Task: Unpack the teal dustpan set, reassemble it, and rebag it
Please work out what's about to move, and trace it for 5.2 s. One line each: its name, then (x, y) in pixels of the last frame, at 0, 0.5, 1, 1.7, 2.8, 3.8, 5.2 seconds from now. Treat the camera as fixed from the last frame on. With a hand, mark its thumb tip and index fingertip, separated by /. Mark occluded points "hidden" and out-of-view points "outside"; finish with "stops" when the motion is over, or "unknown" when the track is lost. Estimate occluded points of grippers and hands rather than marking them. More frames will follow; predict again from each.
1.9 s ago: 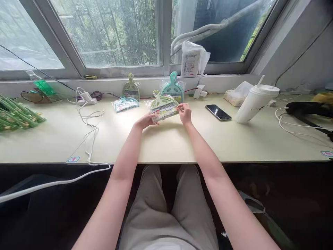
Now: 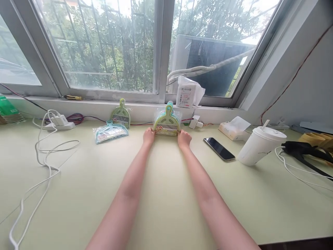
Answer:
teal dustpan: (111, 133) (111, 133) (111, 133) (112, 133) (164, 158) (156, 145) (158, 156)
small teal brush: (111, 132) (111, 132) (111, 132) (112, 132) (164, 155) (155, 145) (157, 155)
colorful label card: (111, 135) (111, 135) (111, 135) (113, 136) (164, 166) (163, 154) (165, 158)
clear plastic bag: (110, 133) (110, 133) (110, 133) (111, 134) (166, 159) (157, 150) (155, 158)
left hand: (155, 131)/(154, 131) (155, 128)/(154, 126) (155, 128)/(154, 130) (119, 140)/(116, 136) (156, 149)/(158, 151) (145, 151)/(149, 149) (136, 141)/(134, 141)
right hand: (178, 132)/(180, 134) (180, 129)/(180, 132) (180, 128)/(181, 131) (177, 132)/(178, 129) (174, 146)/(173, 141) (164, 151)/(168, 149) (166, 153)/(167, 149)

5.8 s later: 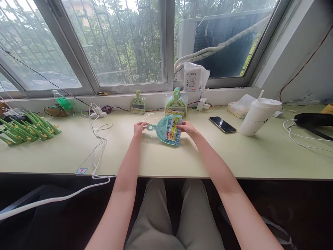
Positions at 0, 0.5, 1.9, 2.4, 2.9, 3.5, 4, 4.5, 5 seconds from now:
teal dustpan: (168, 130) (175, 122) (168, 129) (165, 134) (170, 134) (180, 137) (180, 136) (180, 136) (175, 128)
small teal brush: (168, 129) (174, 120) hidden (194, 135) (198, 136) (181, 135) (182, 135) (182, 135) (176, 128)
colorful label card: (174, 129) (179, 123) (213, 128) stops
clear plastic bag: (147, 124) (125, 131) stops
left hand: (146, 122)/(146, 124) (139, 123)/(133, 116) (160, 120)/(162, 125) (154, 127)/(154, 130) (158, 130)/(157, 135) (168, 134)/(170, 128) (165, 133)/(168, 135) (165, 132)/(169, 132) (172, 128)/(173, 128)
right hand: (175, 126)/(175, 124) (182, 122)/(183, 120) unknown

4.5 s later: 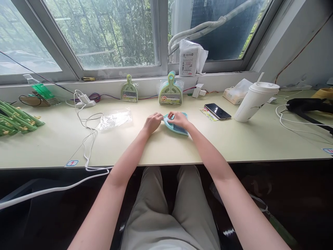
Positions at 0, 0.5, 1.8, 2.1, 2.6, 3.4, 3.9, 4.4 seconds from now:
teal dustpan: (175, 124) (169, 115) (158, 112) (162, 112) (162, 110) (164, 107) (168, 109) (169, 110)
small teal brush: (176, 123) (170, 116) (160, 112) (163, 114) (162, 110) (163, 107) (166, 107) (168, 108)
colorful label card: (209, 115) (209, 115) (179, 113) (168, 112) (168, 112) (168, 110) (172, 111) (174, 111)
clear plastic bag: (114, 120) (114, 120) (114, 120) (114, 120) (114, 120) (114, 120) (115, 121) (129, 112)
left hand: (159, 120)/(163, 120) (166, 116)/(167, 116) (155, 112)/(153, 112) (159, 111)/(160, 111) (162, 117)/(159, 110) (159, 111)/(160, 108) (134, 119)/(134, 116) (134, 118)/(136, 116)
right hand: (169, 121)/(168, 118) (180, 107)/(180, 104) (178, 111)/(177, 111) (167, 110)/(168, 102) (162, 117)/(163, 106) (169, 109)/(169, 110) (175, 110)/(174, 110) (175, 111)/(175, 110)

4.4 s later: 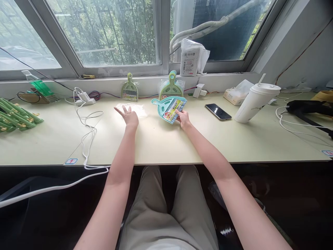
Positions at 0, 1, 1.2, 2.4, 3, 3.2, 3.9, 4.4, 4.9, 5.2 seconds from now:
teal dustpan: (170, 109) (167, 110) (164, 113) (164, 106) (168, 103) (168, 103) (169, 101) (174, 100) stops
small teal brush: (169, 108) (166, 110) (163, 112) (164, 105) (167, 101) (168, 101) (168, 100) (173, 99) stops
clear plastic bag: (130, 111) (135, 117) (131, 117) (145, 96) (156, 95) (157, 95) (161, 90) (165, 88) stops
left hand: (134, 117)/(137, 115) (144, 117)/(143, 114) (142, 118)/(143, 116) (147, 107)/(141, 102) (163, 107)/(167, 108) (166, 111)/(166, 108) (164, 110)/(162, 104) (167, 112)/(166, 108) stops
right hand: (176, 111)/(176, 110) (174, 112)/(173, 111) (171, 114)/(171, 113) (170, 110)/(169, 109) (173, 107)/(172, 107) (173, 108)/(173, 107) (173, 107)/(173, 107) (184, 103)/(182, 105) stops

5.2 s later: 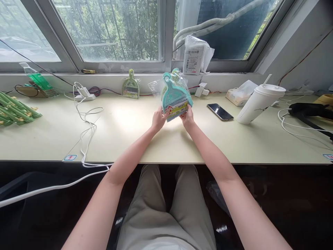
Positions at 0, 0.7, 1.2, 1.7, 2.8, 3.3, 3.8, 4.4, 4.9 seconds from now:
teal dustpan: (176, 99) (176, 98) (172, 95) (175, 95) (171, 98) (171, 99) (168, 101) (164, 103) (165, 105)
small teal brush: (175, 97) (174, 96) (171, 93) (173, 93) (170, 96) (170, 97) (167, 99) (164, 102) (164, 104)
colorful label card: (177, 108) (177, 107) (175, 103) (178, 102) (174, 104) (173, 106) (170, 106) (166, 107) (166, 109)
clear plastic bag: (169, 87) (168, 85) (164, 86) (170, 94) (169, 98) (169, 99) (167, 101) (163, 103) (164, 105)
left hand: (170, 111)/(168, 108) (169, 110)/(167, 106) (167, 105)/(165, 100) (168, 104)/(168, 102) (167, 107)/(165, 102) (166, 108)/(165, 104) (162, 108)/(161, 104) (157, 110)/(157, 108) (158, 113)/(158, 111)
right hand: (187, 103)/(183, 105) (188, 100)/(183, 101) (177, 103)/(180, 100) (178, 103)/(182, 100) (176, 105)/(178, 101) (178, 105)/(178, 103) (178, 105)/(175, 108) (179, 108)/(177, 102) (179, 106)/(177, 105)

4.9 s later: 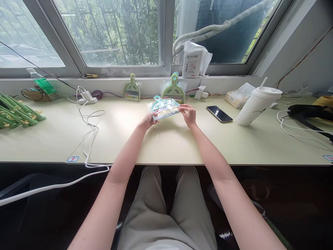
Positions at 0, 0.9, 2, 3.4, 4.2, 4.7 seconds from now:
teal dustpan: (165, 108) (169, 109) (173, 105) stops
small teal brush: (164, 106) (169, 108) (173, 104) stops
colorful label card: (166, 112) (170, 115) (173, 111) stops
clear plastic bag: (164, 108) (169, 109) (173, 105) stops
left hand: (158, 115)/(158, 113) (163, 118)/(163, 116) (166, 116)/(163, 116) (162, 108)/(156, 111) (161, 110)/(156, 112) (157, 114)/(159, 114)
right hand: (179, 108)/(176, 108) (178, 111)/(182, 107) (183, 111)/(184, 110) (180, 110)/(182, 109) stops

